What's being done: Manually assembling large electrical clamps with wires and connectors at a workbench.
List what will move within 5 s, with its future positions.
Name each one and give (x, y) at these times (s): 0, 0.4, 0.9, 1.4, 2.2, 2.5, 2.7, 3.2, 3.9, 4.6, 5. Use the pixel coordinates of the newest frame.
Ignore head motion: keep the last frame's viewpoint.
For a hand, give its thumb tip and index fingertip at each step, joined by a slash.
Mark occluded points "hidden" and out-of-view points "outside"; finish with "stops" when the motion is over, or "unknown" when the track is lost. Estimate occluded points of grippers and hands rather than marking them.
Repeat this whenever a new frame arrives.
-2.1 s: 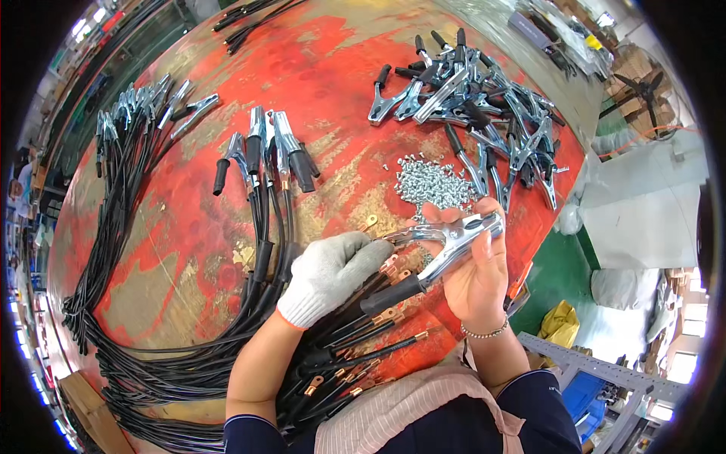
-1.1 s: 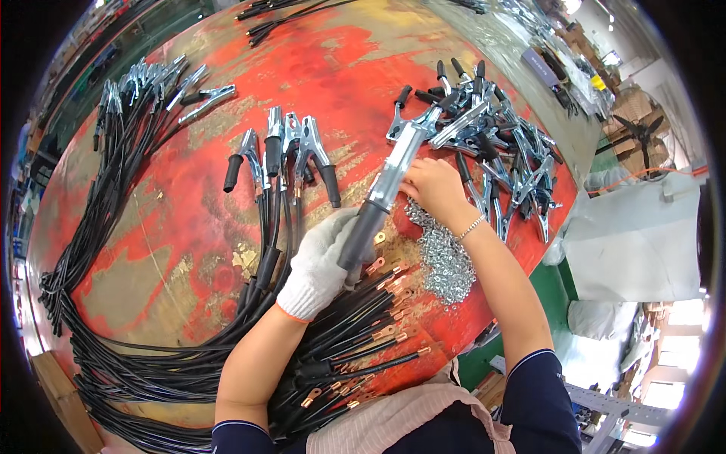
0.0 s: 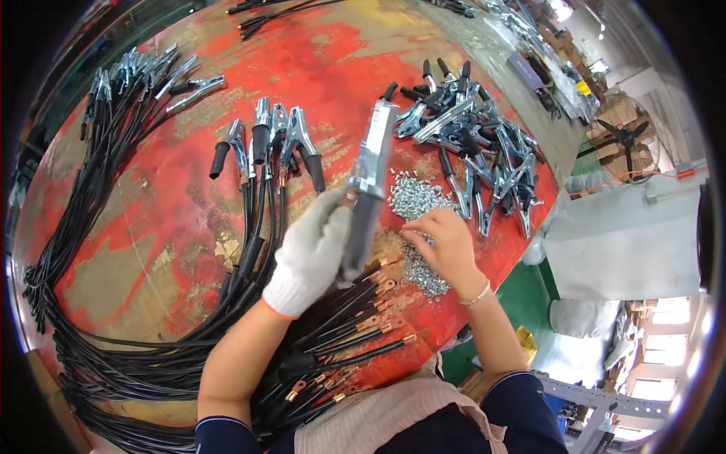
metal clamp with black grip: (370, 176) (382, 182) (408, 186) (408, 185) (406, 182) (408, 180) (410, 181) (346, 146) (266, 130) stops
metal clamp with black grip: (513, 179) (513, 179) (513, 179) (513, 179) (513, 179) (513, 179) (513, 179) (513, 179) (524, 174) (564, 154) (523, 233)
black cable with copper lug: (344, 204) (358, 207) (368, 212) (366, 212) (362, 214) (363, 213) (365, 213) (322, 177) (261, 194) stops
black cable with copper lug: hidden hidden hidden hidden hidden hidden hidden hidden hidden (347, 218) (364, 218)
left hand: (353, 217)/(358, 198) (351, 209)/(359, 204) (364, 229)/(371, 214) (362, 230)/(367, 212) (361, 226)/(365, 203) (364, 226)/(368, 211) (363, 227)/(368, 208) (324, 195)/(320, 170) (312, 245)/(298, 241) (345, 232)/(335, 231) (364, 228)/(357, 237)
right hand: (412, 234)/(414, 226) (408, 234)/(411, 227) (382, 219)/(380, 204) (372, 220)/(378, 204) (375, 226)/(378, 210) (383, 231)/(380, 207) (384, 230)/(384, 211) (422, 223)/(421, 211) (498, 191)/(493, 189) (567, 159)/(575, 148) (540, 217)/(525, 202)

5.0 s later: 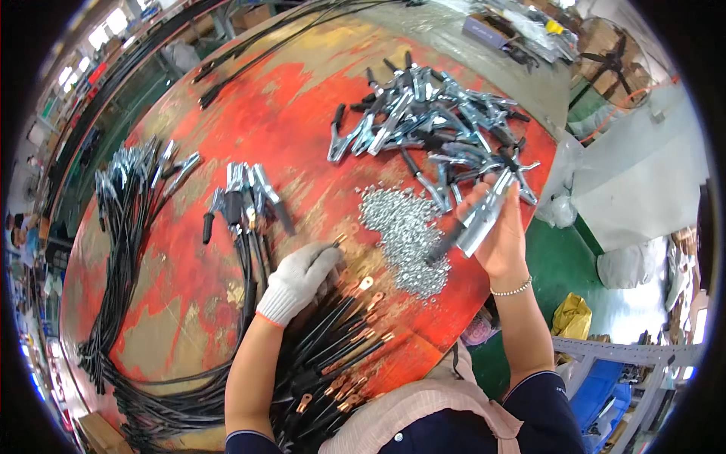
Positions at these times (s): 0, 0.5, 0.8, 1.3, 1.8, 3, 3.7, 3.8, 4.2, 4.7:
metal clamp with black grip: (479, 216) (401, 232) (369, 255) (356, 265) (348, 264) (362, 248) (366, 264) (367, 264) (371, 266) (305, 227)
black cable with copper lug: (336, 243) (346, 261) (348, 265) (353, 271) (357, 267) (351, 265) (361, 274) (362, 273) (367, 271) (328, 248)
left hand: (335, 252)/(338, 261) (342, 273)/(346, 276) (346, 279)/(346, 282) (350, 282)/(348, 281) (346, 275)/(349, 263) (338, 273)/(344, 265) (349, 285)/(359, 274) (350, 283)/(359, 276) (353, 290)/(358, 255) (322, 256)/(335, 240)
right hand: (511, 187)/(489, 178) (460, 200)/(430, 189) (430, 232)/(416, 218) (420, 248)/(416, 231) (409, 241)/(403, 231) (396, 240)/(393, 225) (380, 262)/(376, 223) (378, 261)/(373, 222) (389, 261)/(383, 227) (390, 247)/(392, 239)

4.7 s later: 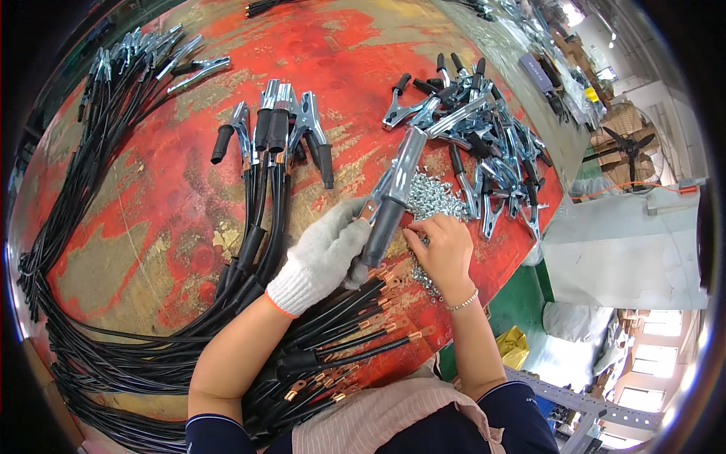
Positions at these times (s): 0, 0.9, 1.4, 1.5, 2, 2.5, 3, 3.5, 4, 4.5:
metal clamp with black grip: (395, 187) (423, 200) (424, 200) (424, 201) (425, 200) (424, 198) (424, 199) (422, 200) (347, 138) (311, 130)
black cable with copper lug: (364, 216) (371, 226) (372, 227) (370, 227) (372, 225) (370, 225) (370, 225) (370, 226) (305, 177) (278, 184)
left hand: (359, 223)/(370, 209) (371, 239)/(376, 214) (374, 238)/(377, 220) (374, 238)/(376, 220) (372, 237)/(376, 217) (373, 236)/(374, 216) (369, 235)/(372, 212) (364, 236)/(369, 212) (319, 186)/(305, 152) (286, 200)/(279, 182)
right hand: (412, 234)/(417, 227) (390, 226)/(397, 215) (384, 228)/(394, 215) (383, 228)/(393, 216) (384, 228)/(392, 218) (395, 239)/(397, 223) (394, 243)/(392, 221) (387, 246)/(390, 219) (454, 223)/(460, 208) (525, 229)/(534, 214)

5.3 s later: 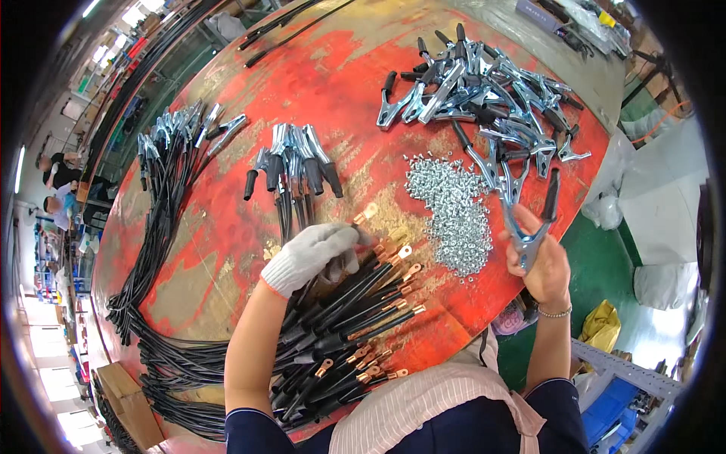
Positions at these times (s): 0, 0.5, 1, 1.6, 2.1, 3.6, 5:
metal clamp with black grip: (530, 229) (484, 214) (420, 229) (425, 232) (370, 180) (441, 219) (348, 179)
black cable with copper lug: (358, 221) (379, 221) (388, 239) (394, 238) hidden (399, 233) hidden
left hand: (354, 235)/(359, 245) (374, 232)/(381, 239) (385, 250)/(383, 256) (385, 244)/(385, 234) (370, 215)/(384, 219) (387, 246)/(397, 232) (353, 211)/(369, 201)
right hand: (543, 229)/(514, 206) (520, 216)/(497, 198) (440, 225)/(441, 198) (440, 231)/(443, 203) (413, 173)/(416, 166) (411, 223)/(414, 222) (433, 224)/(435, 219)

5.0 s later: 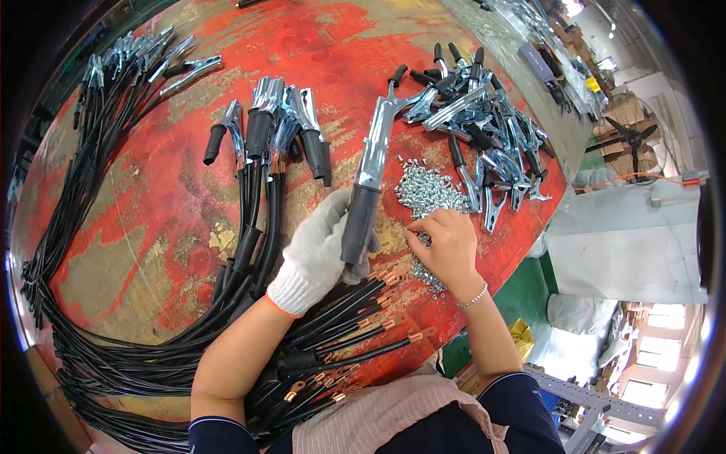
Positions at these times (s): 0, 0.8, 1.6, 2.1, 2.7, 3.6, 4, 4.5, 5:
metal clamp with black grip: (370, 170) (418, 185) stops
left hand: (362, 209)/(367, 198) (373, 233)/(377, 207) (374, 231)/(376, 205) (378, 232)/(376, 208) (377, 232)/(378, 206) (375, 232)/(382, 207) (375, 233)/(377, 207) (377, 231)/(382, 211) (374, 231)/(378, 204)
right hand: (414, 234)/(419, 230) (388, 219)/(394, 208) (387, 220)/(391, 205) (384, 217)/(390, 205) (383, 217)/(394, 208) stops

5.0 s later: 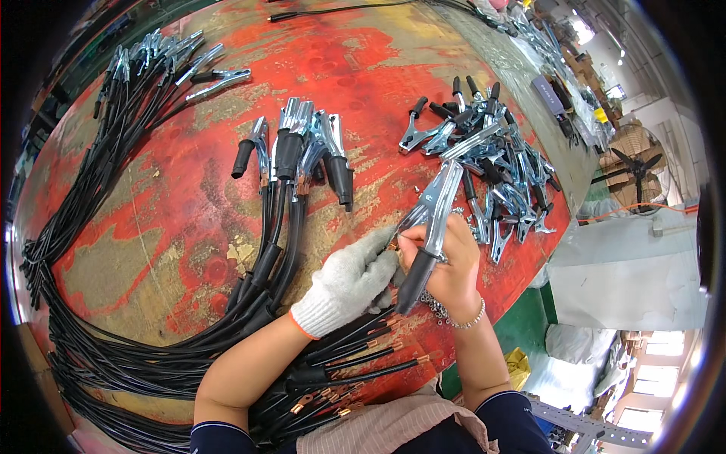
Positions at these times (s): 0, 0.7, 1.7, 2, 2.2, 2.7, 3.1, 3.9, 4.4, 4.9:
metal clamp with black grip: (432, 217) (430, 211) (430, 213) (430, 212) (430, 211) (430, 212) (432, 213) (430, 208) (432, 201) (423, 193)
left hand: (390, 258)/(395, 232) (391, 255)/(392, 233) (388, 256)/(395, 230) (388, 255)/(394, 228) (390, 255)/(394, 230) (395, 254)/(394, 231) (395, 257)/(394, 232) (392, 252)/(395, 229) (400, 237)/(409, 214) (398, 237)/(401, 211)
right hand: (404, 243)/(414, 234) (403, 244)/(407, 232) (401, 241)/(407, 231) (400, 242)/(407, 232) (400, 242)/(405, 232) (402, 245)/(410, 230) (404, 242)/(409, 232) (405, 235)/(411, 228) (418, 225)/(424, 218) (410, 219)/(418, 214)

